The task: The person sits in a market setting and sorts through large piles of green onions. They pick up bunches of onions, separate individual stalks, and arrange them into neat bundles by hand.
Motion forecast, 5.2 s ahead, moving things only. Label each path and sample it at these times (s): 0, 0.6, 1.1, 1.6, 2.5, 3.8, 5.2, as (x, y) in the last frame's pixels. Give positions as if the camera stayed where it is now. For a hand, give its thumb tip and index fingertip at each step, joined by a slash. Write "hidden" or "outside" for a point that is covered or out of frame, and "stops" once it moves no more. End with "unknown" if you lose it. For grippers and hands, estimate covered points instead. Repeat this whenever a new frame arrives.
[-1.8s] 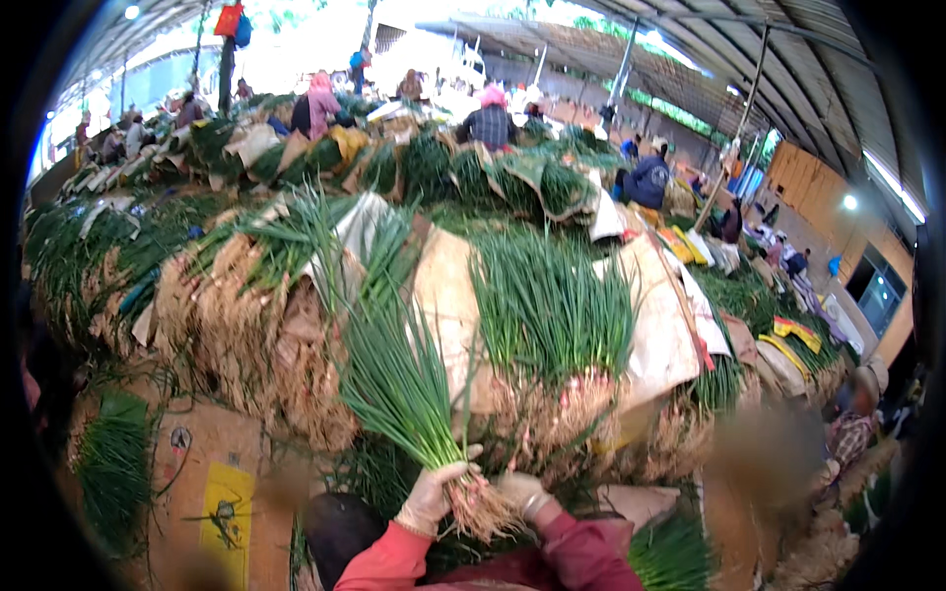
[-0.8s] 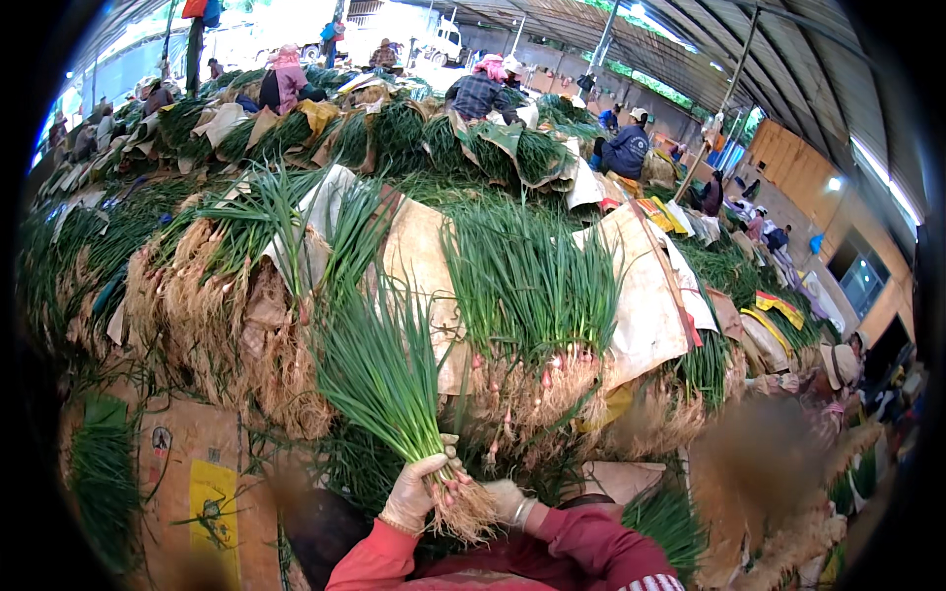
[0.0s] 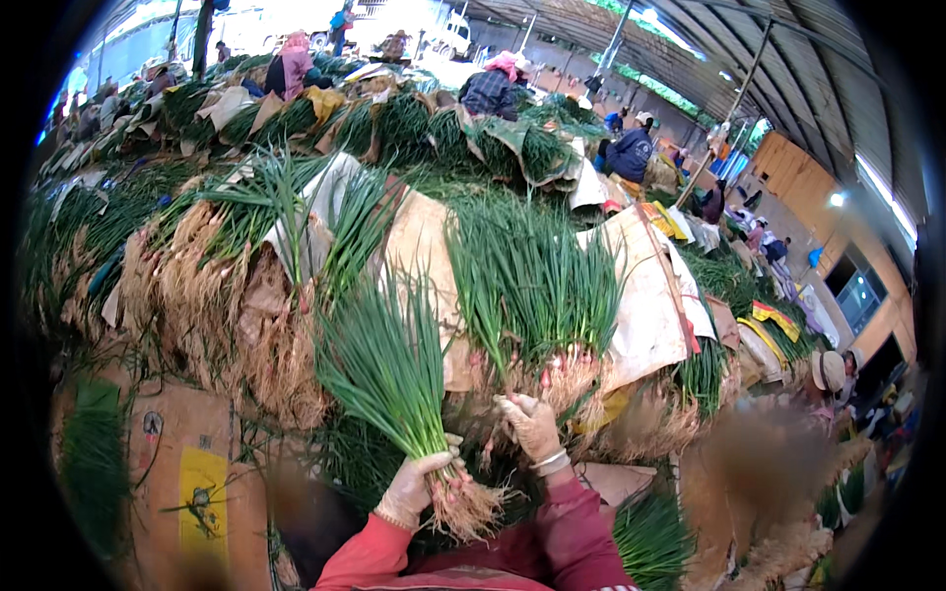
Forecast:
bunch of green onions: (404, 399) (405, 404) (404, 406) (397, 410) (421, 411) (380, 405) (397, 406)
single green onion stalk: (492, 352) (461, 362) (459, 365) (451, 373) (464, 371) hidden hidden
left hand: (448, 456)/(456, 442) (455, 461)/(467, 450) (452, 465)/(462, 458) (446, 474)/(456, 465) (464, 473)/(472, 465) (428, 471)/(435, 450) (442, 468)/(451, 455)
right hand: (505, 404)/(504, 404) (476, 435)/(470, 445) (463, 430)/(450, 442) (466, 466)/(462, 467) (467, 448)/(462, 454) (447, 465)/(451, 460) (470, 437)/(470, 447)

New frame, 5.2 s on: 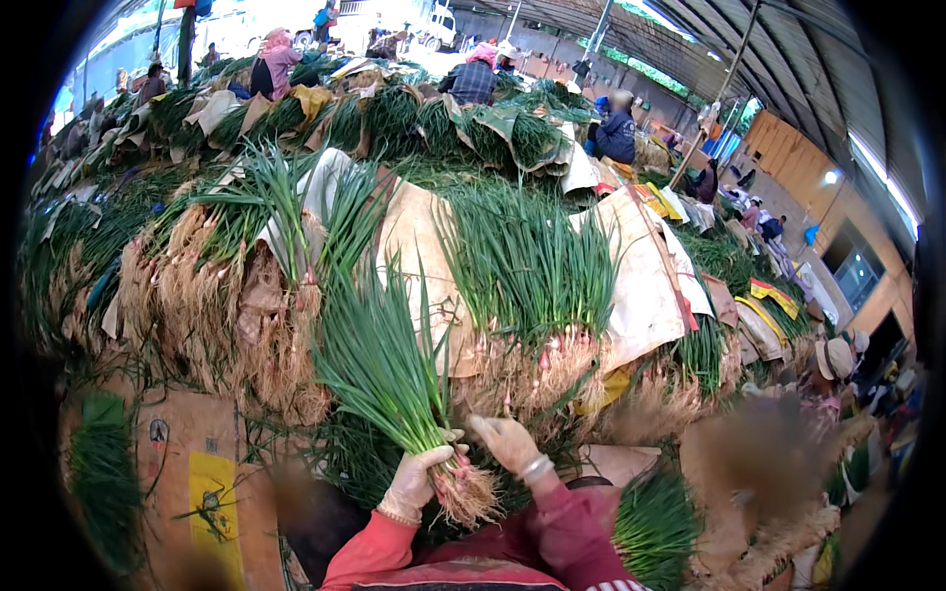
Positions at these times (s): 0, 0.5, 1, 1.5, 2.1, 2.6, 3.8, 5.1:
right hand: (475, 420)/(475, 430) (458, 418)/(441, 415) (489, 407)/(491, 403) (546, 363)/(549, 361) (549, 343)/(564, 353) (545, 362)/(536, 363) (479, 446)/(472, 449) (495, 440)/(495, 436)

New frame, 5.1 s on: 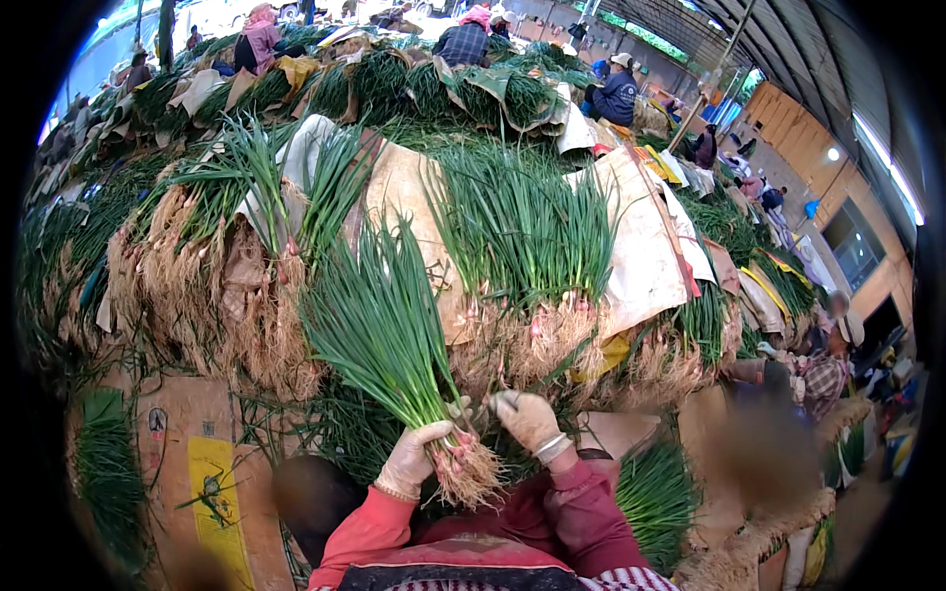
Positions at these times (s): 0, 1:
right hand: (489, 410)/(489, 406) (400, 271)/(399, 254)

